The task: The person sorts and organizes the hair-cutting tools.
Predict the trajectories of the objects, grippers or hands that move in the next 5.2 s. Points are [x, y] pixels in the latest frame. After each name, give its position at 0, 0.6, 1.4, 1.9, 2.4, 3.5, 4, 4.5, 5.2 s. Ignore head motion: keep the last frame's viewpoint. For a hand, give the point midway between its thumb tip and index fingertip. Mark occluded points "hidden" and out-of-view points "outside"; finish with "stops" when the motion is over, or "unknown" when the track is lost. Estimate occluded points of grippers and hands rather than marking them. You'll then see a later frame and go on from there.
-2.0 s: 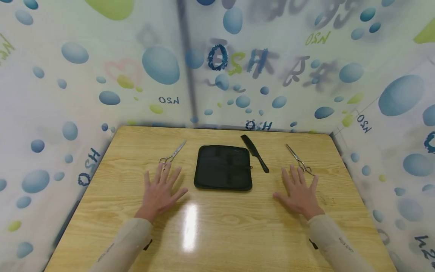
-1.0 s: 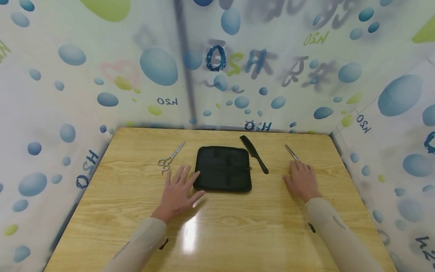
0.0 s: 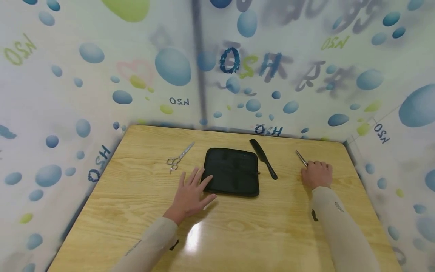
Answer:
silver thinning scissors: [304, 162] [304, 163] [301, 168] [296, 165] [287, 164] [259, 166] [247, 174] [241, 174] [240, 174]
right hand: [304, 166] [305, 169] [302, 175] [295, 173] [286, 169] [257, 171] [244, 176] [238, 178] [235, 178]

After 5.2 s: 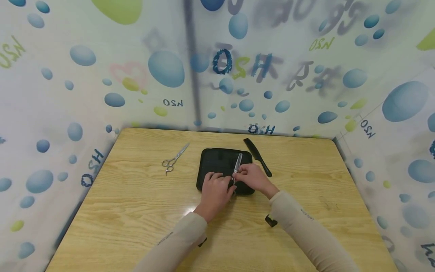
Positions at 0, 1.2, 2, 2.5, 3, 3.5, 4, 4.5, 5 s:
silver thinning scissors: [235, 172] [221, 169] [208, 167] [201, 166] [194, 167] [194, 168] [196, 169] stops
black zippered tool case: [226, 172] [226, 172] [227, 171] [226, 172] [226, 179] stops
left hand: [229, 183] [212, 175] [199, 172] [192, 171] [186, 171] [185, 170] stops
right hand: [231, 177] [244, 171] [244, 170] [243, 174] [243, 181] stops

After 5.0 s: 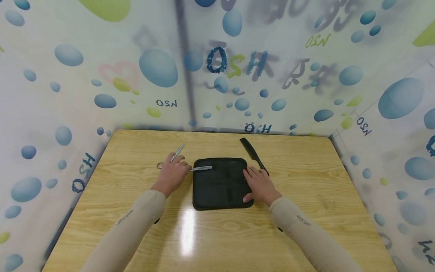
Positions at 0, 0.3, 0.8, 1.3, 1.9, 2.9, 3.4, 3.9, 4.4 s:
silver thinning scissors: [194, 169] [195, 169] [196, 169] [198, 168] [200, 167] [206, 166] stops
left hand: [185, 172] [185, 171] [187, 170] [187, 169] [190, 168] [194, 166] [196, 166] [197, 167] [191, 167]

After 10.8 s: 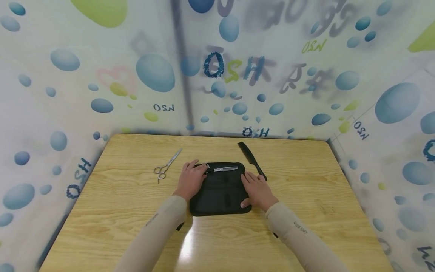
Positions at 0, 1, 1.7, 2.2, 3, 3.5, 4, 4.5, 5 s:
silver pointed cutting scissors: [167, 165] [170, 162] [170, 164] [171, 169] [175, 172] [176, 165] [183, 162] [196, 166] [206, 168]
left hand: [204, 171] [166, 168] [161, 171] [163, 174] [166, 176] [172, 171] [179, 167] [192, 169] [205, 170]
right hand: [237, 191] [248, 178] [254, 179] [254, 179] [253, 180] [249, 179] [242, 180] [233, 182] [228, 182]

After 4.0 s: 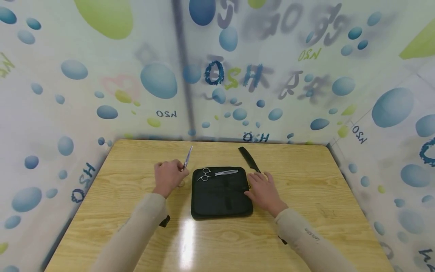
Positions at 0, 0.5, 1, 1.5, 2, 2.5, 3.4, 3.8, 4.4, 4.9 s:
silver pointed cutting scissors: [185, 166] [197, 169] [207, 171] [216, 175] [220, 177] [223, 179] [232, 177] [242, 176] [250, 180] [253, 180]
left hand: [181, 171] [194, 172] [206, 174] [214, 176] [219, 179] [222, 180] [217, 182] [199, 180] [189, 195] [190, 199]
right hand: [242, 184] [233, 186] [228, 186] [226, 183] [223, 183] [225, 184] [232, 181] [242, 179] [252, 181] [254, 182]

